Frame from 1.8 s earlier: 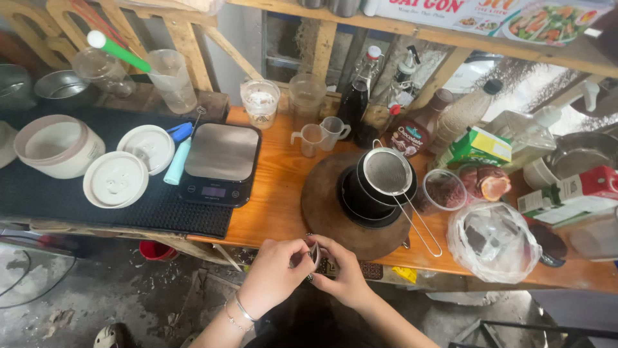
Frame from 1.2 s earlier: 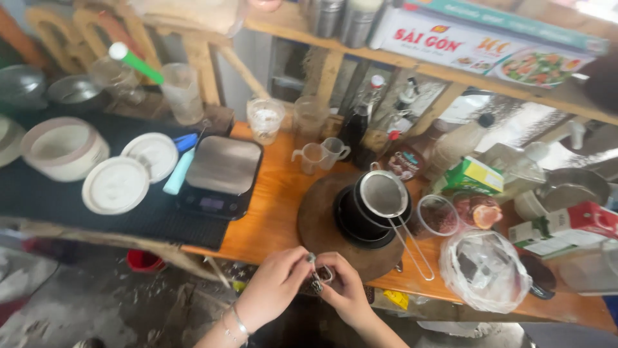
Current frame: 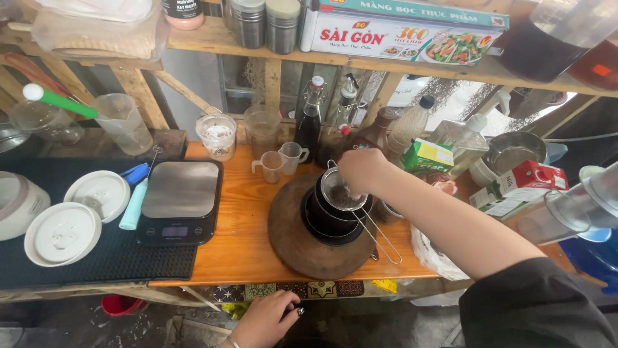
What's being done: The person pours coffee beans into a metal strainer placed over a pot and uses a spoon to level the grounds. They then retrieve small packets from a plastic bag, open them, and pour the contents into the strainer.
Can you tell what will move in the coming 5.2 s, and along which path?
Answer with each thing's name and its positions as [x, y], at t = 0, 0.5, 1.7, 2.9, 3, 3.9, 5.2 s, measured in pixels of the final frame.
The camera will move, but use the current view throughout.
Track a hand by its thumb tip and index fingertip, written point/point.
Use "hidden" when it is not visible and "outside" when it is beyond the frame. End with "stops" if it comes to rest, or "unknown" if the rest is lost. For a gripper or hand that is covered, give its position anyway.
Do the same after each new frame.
left hand: [299, 311]/[298, 305] [303, 323]/[302, 306] [281, 327]/[290, 332] [295, 329]/[298, 315] [294, 310]/[301, 303] [262, 209]/[276, 185] [312, 148]/[303, 125]
right hand: [360, 194]/[357, 183] [356, 181]/[352, 184] [354, 176]/[351, 181] [446, 225]/[464, 204] [461, 228]/[469, 211] [380, 238]/[367, 225] [392, 231]/[378, 216]

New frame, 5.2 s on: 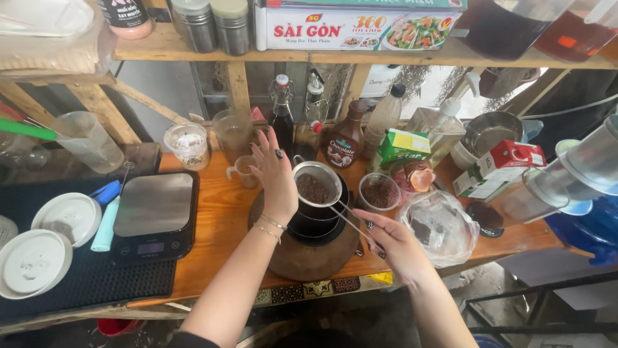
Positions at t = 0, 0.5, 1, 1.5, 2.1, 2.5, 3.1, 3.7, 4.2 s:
left hand: [278, 150]/[269, 128] [282, 152]/[273, 129] [284, 155]/[274, 130] [288, 154]/[279, 131] [287, 158]/[278, 135] [285, 152]/[272, 136] stops

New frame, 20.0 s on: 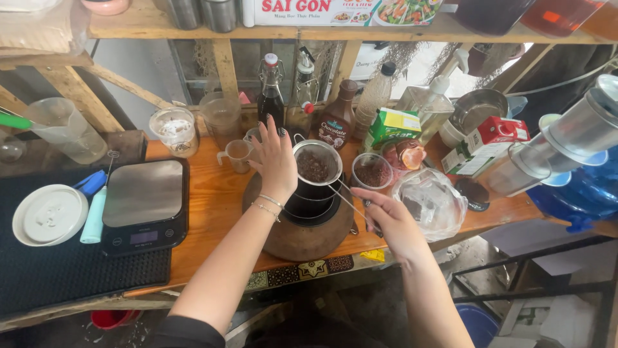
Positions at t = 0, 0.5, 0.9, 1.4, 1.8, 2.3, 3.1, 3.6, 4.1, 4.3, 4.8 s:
metal mesh strainer: [318, 164] [321, 165] [320, 166] [356, 153] [396, 153] [383, 157] [374, 140] [309, 168] stops
left hand: [281, 129]/[270, 117] [280, 131]/[270, 118] [281, 129]/[270, 115] [237, 210]/[217, 189] [232, 214]/[217, 197] [236, 214]/[221, 196] [238, 215]/[226, 198] [241, 220]/[233, 201] [283, 288]/[279, 275] [360, 297]/[368, 289] [419, 213]/[419, 186]
right hand: [368, 207]/[356, 191] [371, 210]/[359, 191] [373, 211]/[359, 192] [405, 202]/[391, 189] [422, 207]/[417, 185] [424, 219]/[411, 192] [424, 193]/[410, 174] [364, 198]/[351, 195] [399, 203]/[363, 216] [451, 209]/[445, 203] [441, 209]/[434, 194]

